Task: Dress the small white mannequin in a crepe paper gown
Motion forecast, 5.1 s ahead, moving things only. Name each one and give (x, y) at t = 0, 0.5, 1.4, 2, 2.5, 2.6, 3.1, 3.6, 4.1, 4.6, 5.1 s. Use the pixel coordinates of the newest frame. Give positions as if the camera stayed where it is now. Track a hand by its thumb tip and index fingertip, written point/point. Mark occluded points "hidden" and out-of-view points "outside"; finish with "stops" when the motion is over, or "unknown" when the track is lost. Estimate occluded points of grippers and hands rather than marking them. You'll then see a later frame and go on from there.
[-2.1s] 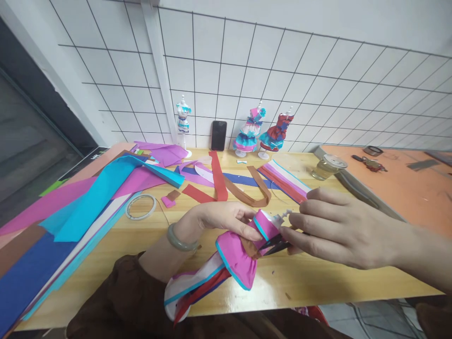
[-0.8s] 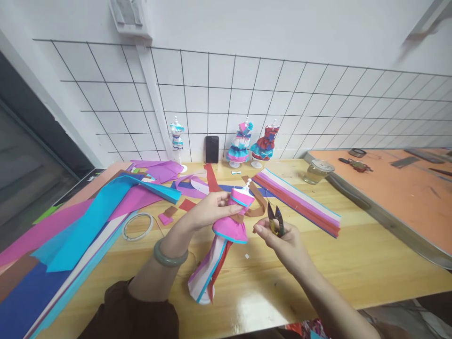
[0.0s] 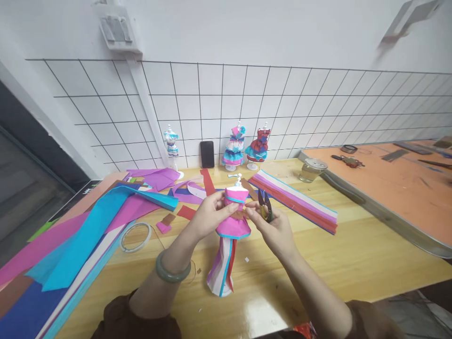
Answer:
small mannequin in pink crepe paper gown: (230, 233) (228, 237) (228, 242) (227, 240) (226, 235) (226, 232) (227, 228) (229, 231) (231, 232) stops
black thread snips with yellow-green handle: (264, 208) (271, 206) (296, 200) (295, 216) (288, 221) (282, 227) (280, 234) hidden hidden hidden hidden
thin brown paper offcut: hidden hidden (268, 198) (268, 219) (266, 232) hidden hidden hidden hidden hidden hidden
left hand: (242, 203)/(241, 196) (241, 204)/(242, 198) (245, 213)/(248, 206) (243, 209)/(243, 204) (237, 205)/(239, 199) (236, 203)/(236, 196) (233, 202)/(233, 192) (239, 207)/(238, 195) (240, 210)/(240, 196) (241, 215)/(242, 197) (244, 216)/(244, 197)
right hand: (247, 208)/(246, 209) (252, 206)/(255, 215) (275, 199)/(279, 210) (275, 217)/(277, 227) (272, 223)/(276, 233) (270, 231)/(273, 235) (280, 240)/(282, 234) (241, 214)/(244, 224) (239, 210)/(242, 220) (242, 213)/(245, 222) (245, 211)/(254, 213)

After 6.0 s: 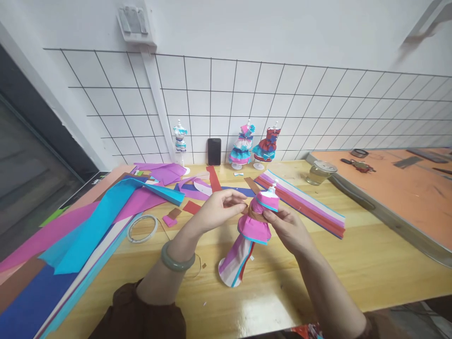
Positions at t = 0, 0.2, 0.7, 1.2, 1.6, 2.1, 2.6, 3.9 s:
small mannequin in pink crepe paper gown: (249, 234) (252, 236) (255, 237) (257, 234) (254, 237) (252, 229) (238, 219) (239, 209)
left hand: (247, 207)/(248, 200) (250, 216)/(255, 213) (254, 212)/(262, 206) (255, 212)/(263, 211) (256, 210)/(252, 198) (253, 210)/(250, 189) (248, 208)/(245, 189) (241, 197)/(238, 183)
right hand: (262, 212)/(254, 206) (265, 213)/(256, 207) (270, 216)/(260, 207) (270, 214)/(263, 207) (269, 214)/(260, 204) (255, 204)/(250, 198) (249, 199)/(248, 194) (249, 201)/(244, 195)

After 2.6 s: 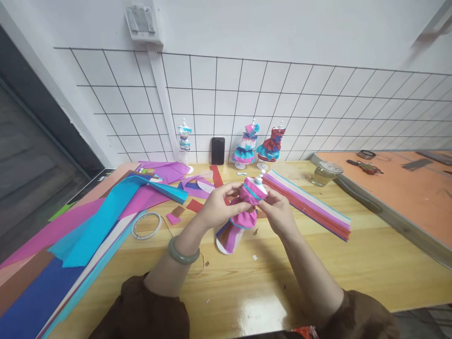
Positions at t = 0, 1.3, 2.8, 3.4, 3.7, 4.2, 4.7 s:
small mannequin in pink crepe paper gown: (242, 218) (244, 208) (243, 208) (244, 209) (245, 209) (244, 209) (250, 211)
left hand: (253, 207)/(250, 188) (246, 196)/(242, 182) (247, 198)/(242, 183) (249, 201)/(245, 186) (244, 199)/(243, 188) (241, 196)/(242, 188) (246, 201)/(245, 197)

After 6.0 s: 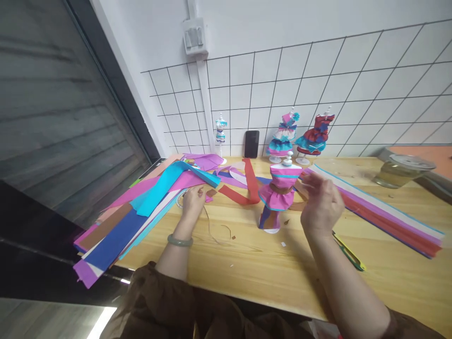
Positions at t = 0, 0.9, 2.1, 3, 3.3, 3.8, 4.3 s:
thin white paper strip: (209, 222) (215, 228) (244, 216) (246, 229) (240, 220) (243, 216) (244, 213)
left hand: (205, 190)/(206, 185) (214, 195)/(215, 191) (225, 211)/(232, 211) (228, 211)/(233, 211) (230, 214)/(236, 205) (233, 220)/(238, 210) (233, 217)/(239, 209)
right hand: (328, 182)/(312, 176) (225, 235)/(225, 241) (250, 212)/(247, 206) (233, 225)/(235, 233) (235, 219)/(234, 210) (236, 214)/(238, 223) (234, 212)/(237, 219)

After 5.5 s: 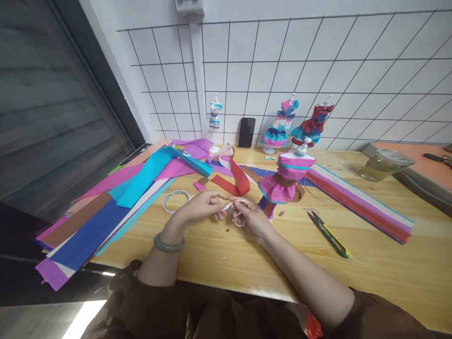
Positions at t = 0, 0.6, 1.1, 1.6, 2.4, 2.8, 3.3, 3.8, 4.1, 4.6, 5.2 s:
left hand: (229, 207)/(231, 204) (228, 198)/(229, 211) (229, 205)/(225, 211) (228, 206)/(222, 211) (223, 200)/(223, 198) (225, 201)/(225, 196) (229, 206)/(225, 210) (229, 213)/(231, 204) (229, 220)/(235, 204) (232, 209)/(235, 206) (232, 209)/(233, 210)

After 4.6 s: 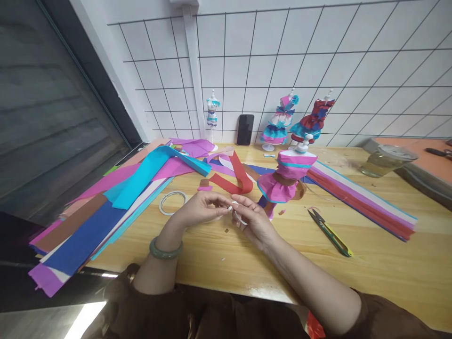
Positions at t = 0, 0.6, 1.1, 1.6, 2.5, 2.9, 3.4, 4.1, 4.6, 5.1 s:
thin white paper strip: (234, 210) (234, 207) (235, 211) (234, 209) (232, 203) (226, 202) (224, 208) (222, 210) (223, 206) (227, 205)
left hand: (231, 210)/(234, 207) (231, 210)/(232, 211) (231, 210)/(234, 208) (231, 213)/(234, 212) (229, 209)/(233, 203) (228, 206)/(230, 196) (229, 208)/(233, 201) (229, 204)/(232, 207) (225, 193)/(231, 202) (226, 198)/(230, 190)
right hand: (233, 204)/(232, 197) (234, 204)/(234, 198) (233, 203)/(235, 198) (232, 204)/(233, 199) (232, 204)/(231, 196) (232, 208)/(228, 204) (233, 207)/(228, 204) (233, 207)/(229, 207) stops

